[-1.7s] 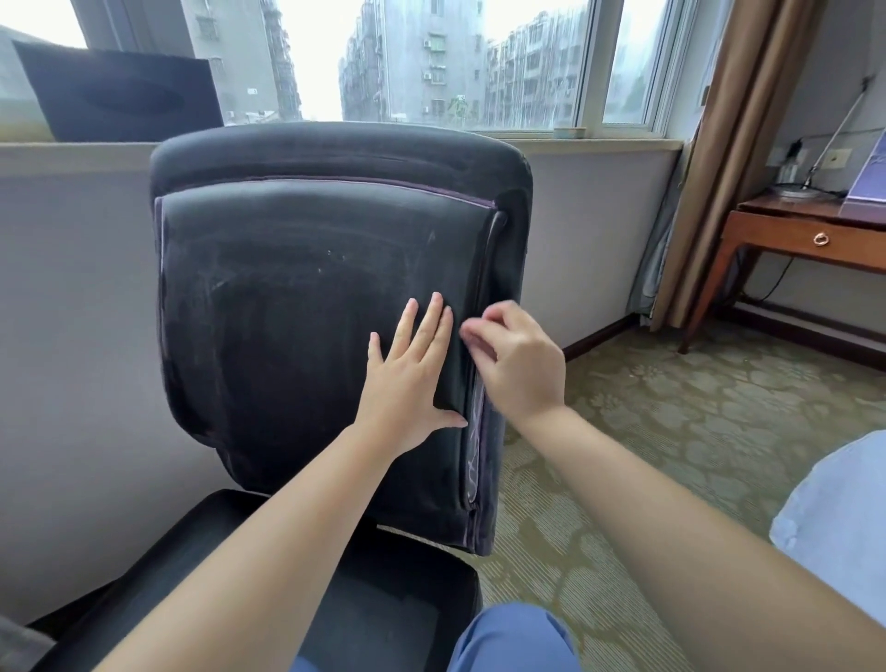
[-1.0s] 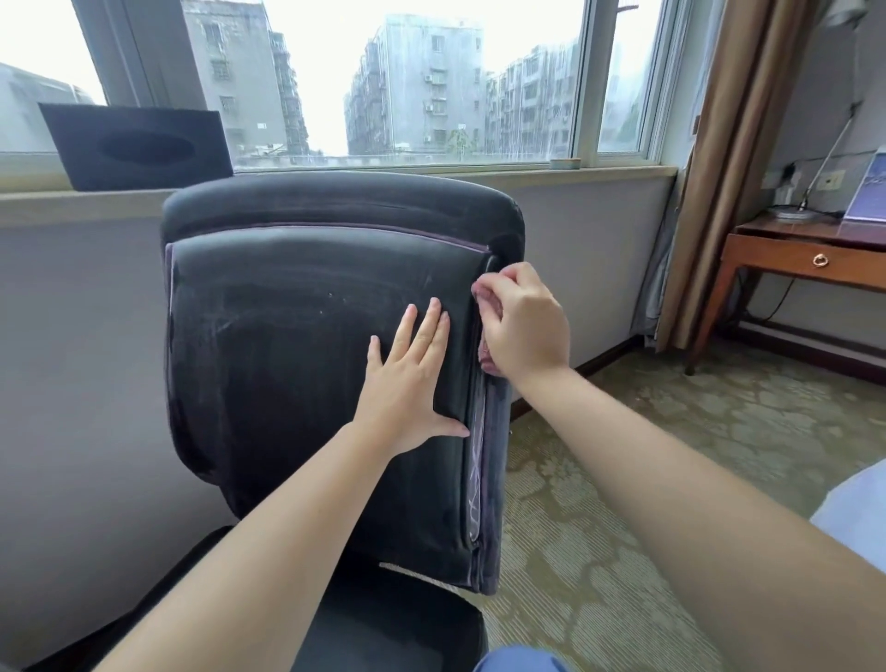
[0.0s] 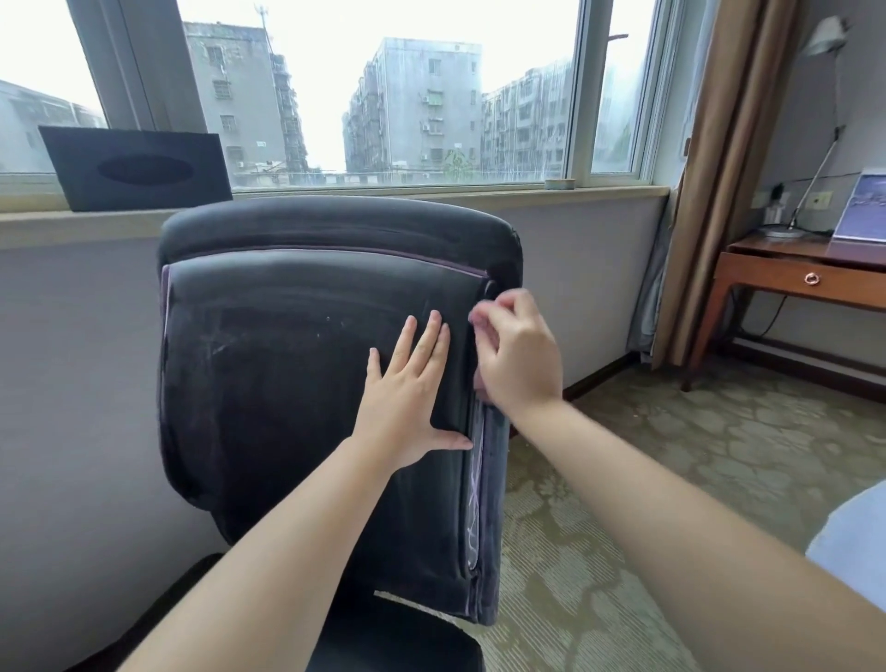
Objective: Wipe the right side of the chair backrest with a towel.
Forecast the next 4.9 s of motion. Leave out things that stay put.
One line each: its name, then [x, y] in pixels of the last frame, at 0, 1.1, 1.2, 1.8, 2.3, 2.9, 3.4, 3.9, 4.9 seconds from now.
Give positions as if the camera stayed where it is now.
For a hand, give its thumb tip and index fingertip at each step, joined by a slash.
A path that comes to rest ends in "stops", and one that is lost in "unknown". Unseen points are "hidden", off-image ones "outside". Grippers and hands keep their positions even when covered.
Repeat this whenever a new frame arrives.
small pink towel: [482, 360] [481, 502] [484, 511] [483, 452] [487, 426] [482, 469] [479, 536] [480, 596] [470, 586]
left hand: [474, 442]/[439, 321] [452, 510]/[437, 380] [452, 512]/[436, 386] [454, 518]/[436, 389] [452, 517]/[435, 389] [452, 516]/[434, 388] [451, 518]/[444, 401] [456, 539]/[454, 417] [457, 560]/[454, 445]
right hand: [479, 321]/[476, 319] [469, 459]/[463, 452] [465, 466]/[461, 463] [477, 411]/[479, 402] [487, 381]/[484, 374] [481, 421]/[475, 410] [481, 486]/[471, 472] [476, 547]/[467, 536] [475, 532]/[469, 518]

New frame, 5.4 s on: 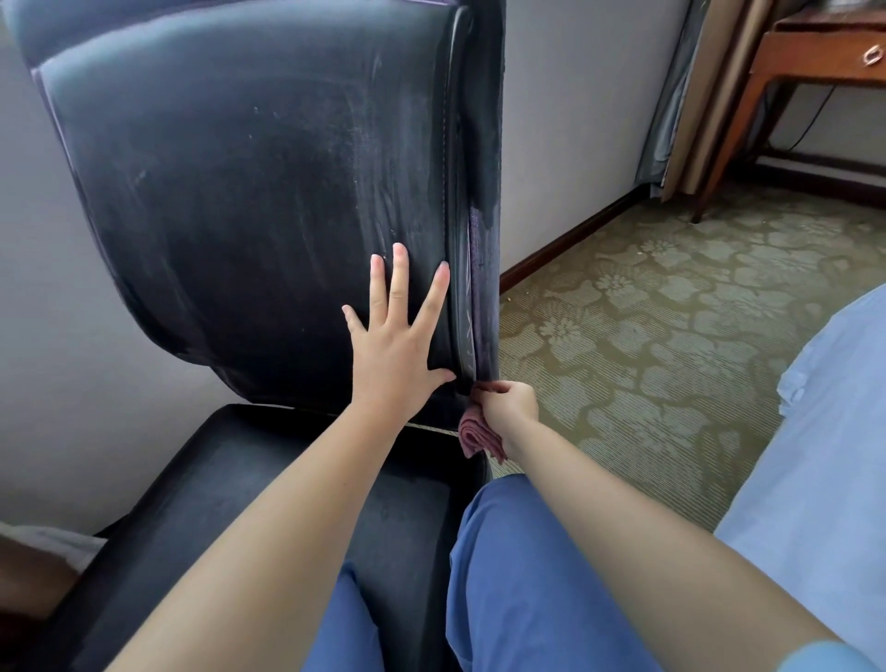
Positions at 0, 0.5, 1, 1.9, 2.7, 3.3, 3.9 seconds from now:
small pink towel: [478, 428] [470, 412] [468, 421] [462, 386] [492, 251] [498, 286] [489, 310]
left hand: [451, 382]/[434, 264] [450, 382]/[434, 267] [448, 378]/[437, 266] [431, 370]/[435, 266] [416, 306]/[428, 221] [441, 262]/[439, 208] [452, 282]/[437, 210]
right hand: [472, 390]/[469, 388] [466, 381]/[464, 375] [472, 382]/[472, 384] [460, 344]/[474, 347] [483, 202]/[489, 187] [477, 270]/[476, 259] [477, 273]/[469, 264]

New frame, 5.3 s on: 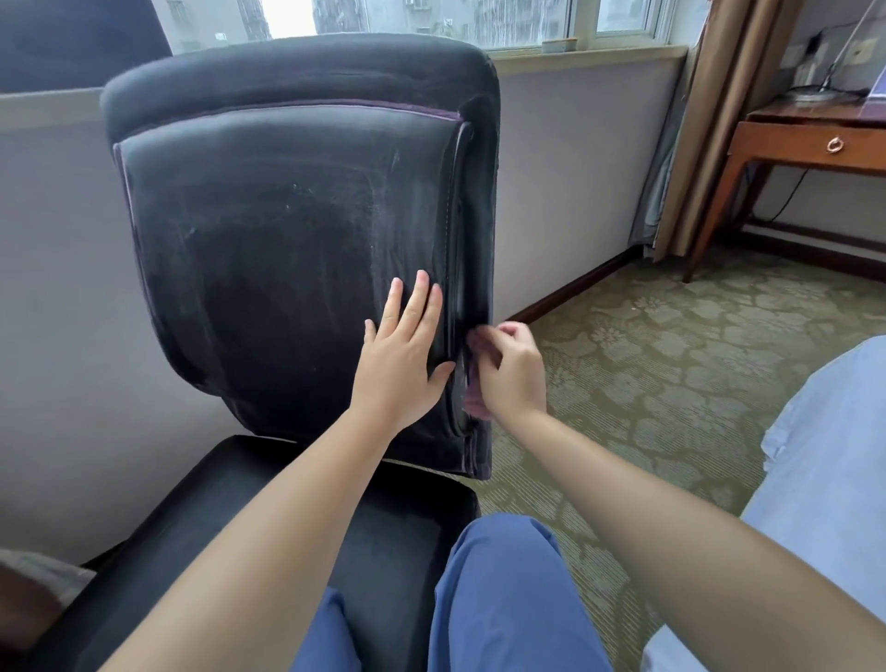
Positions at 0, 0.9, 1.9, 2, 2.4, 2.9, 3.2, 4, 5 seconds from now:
small pink towel: [476, 380] [484, 393] [479, 376] [482, 335] [477, 385] [479, 407] [475, 442] [480, 433] [461, 466]
left hand: [450, 361]/[429, 285] [450, 373]/[432, 291] [445, 366]/[431, 291] [449, 362]/[431, 286] [450, 362]/[440, 294] [451, 394]/[439, 329] [448, 404]/[437, 336] [448, 408]/[438, 340] [440, 419]/[433, 344]
right hand: [480, 336]/[477, 324] [487, 356]/[479, 343] [474, 329]/[466, 324] [483, 290]/[479, 280] [477, 343]/[472, 334] [478, 366]/[472, 355] [472, 403]/[465, 391] [474, 408]/[470, 394] [470, 420]/[462, 410]

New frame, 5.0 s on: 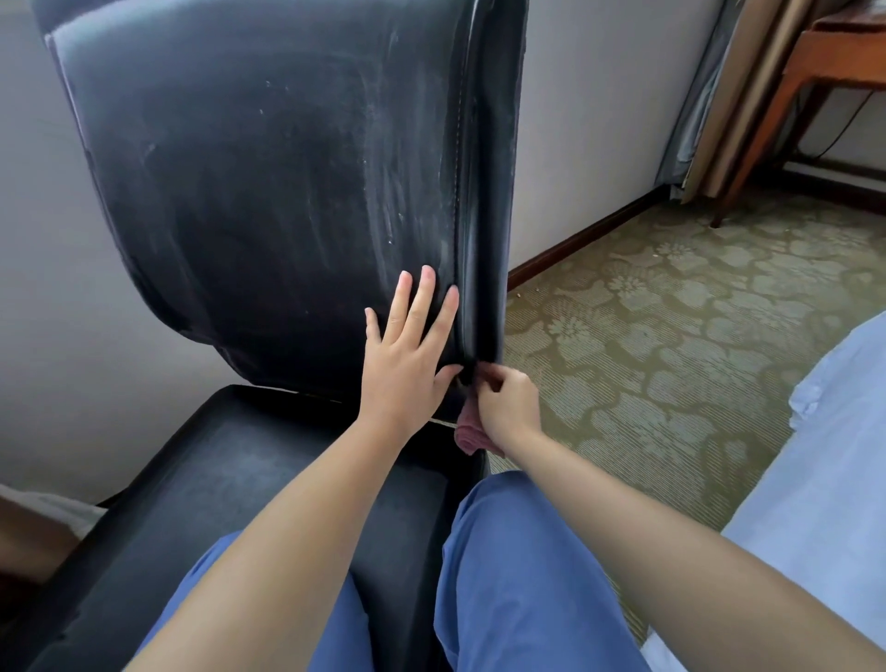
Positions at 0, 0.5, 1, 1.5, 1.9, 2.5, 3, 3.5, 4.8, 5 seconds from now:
small pink towel: [472, 421] [478, 408] [481, 394] [473, 390] [484, 402] [468, 398] [480, 358] [478, 349] [454, 283] [452, 317]
left hand: [450, 372]/[444, 286] [453, 365]/[446, 297] [452, 364]/[444, 300] [452, 365]/[447, 299] [453, 370]/[448, 303] [450, 364]/[446, 297] [448, 373]/[444, 304] [422, 371]/[438, 296] [439, 330]/[397, 212] [443, 343]/[400, 225]
right hand: [483, 373]/[474, 361] [487, 371]/[485, 367] [473, 367]/[481, 364] [477, 349]/[489, 356] [482, 366]/[493, 364] [483, 365]/[489, 364] [487, 313]/[491, 309] [494, 307]/[488, 295] [477, 251]/[488, 231] [478, 284]/[483, 270]

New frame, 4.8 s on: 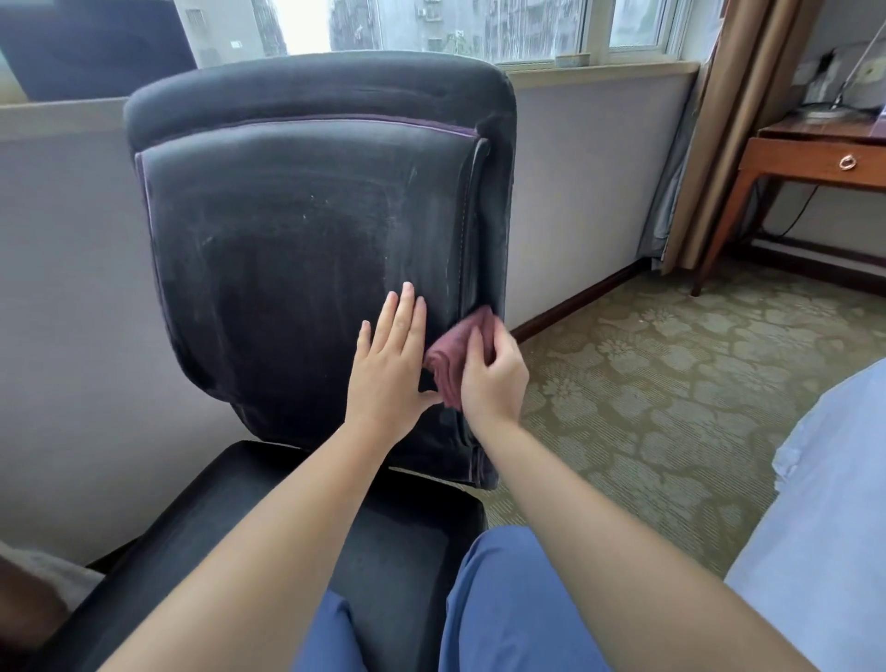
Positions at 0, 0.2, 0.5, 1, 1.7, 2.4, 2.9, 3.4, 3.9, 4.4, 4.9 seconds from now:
small pink towel: [457, 353] [455, 382] [467, 382] [455, 447] [404, 427] [426, 438] [418, 424] [419, 436] [420, 444] [425, 443] [428, 438]
left hand: [443, 393]/[411, 296] [446, 405]/[413, 307] [448, 434]/[418, 337] [438, 417]/[420, 333] [398, 363]/[372, 295] [394, 419]/[390, 368] [395, 442]/[397, 410] [400, 448]/[401, 421] [396, 447]/[399, 415] [396, 449]/[398, 423] [396, 449]/[400, 428]
right hand: [476, 328]/[485, 311] [477, 355]/[481, 342] [481, 351]/[483, 330] [475, 424]/[470, 402] [408, 407]/[408, 400] [440, 412]/[436, 408] [428, 399]/[426, 398] [432, 416]/[430, 421] [433, 414]/[430, 421] [438, 428]/[439, 424] [443, 434]/[456, 434]

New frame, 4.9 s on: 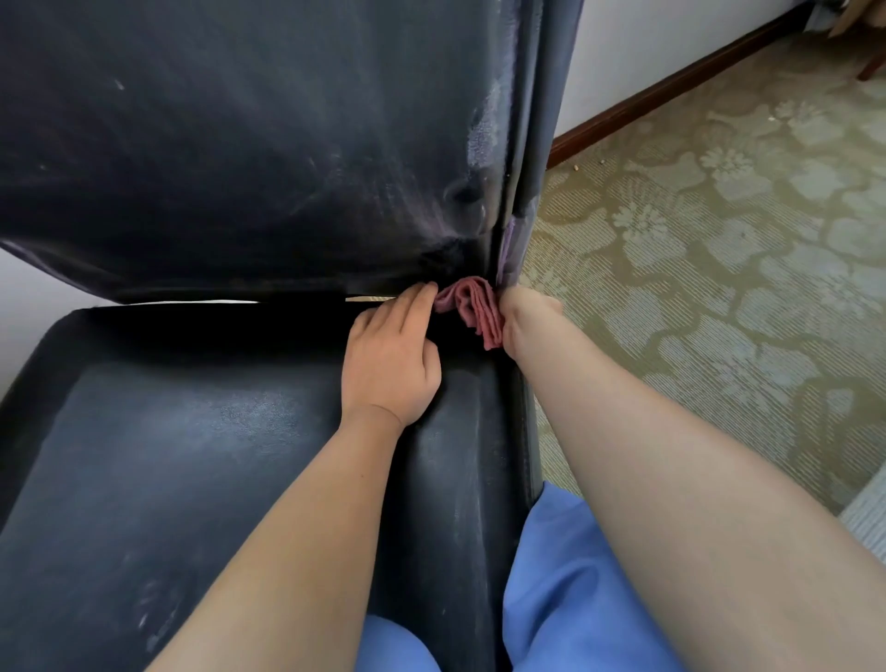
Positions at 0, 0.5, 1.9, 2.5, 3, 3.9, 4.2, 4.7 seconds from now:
small pink towel: [473, 308] [475, 301] [476, 269] [460, 280] [462, 325] [592, 229] hidden hidden
left hand: [422, 338]/[428, 294] [421, 340]/[423, 289] [417, 335]/[420, 290] [419, 336]/[419, 301] [433, 336]/[423, 286] [507, 170]/[330, 68] unknown
right hand: [502, 305]/[520, 303] [502, 259]/[521, 255] [511, 244]/[513, 198] [494, 241]/[515, 220] [492, 291]/[494, 297] unknown

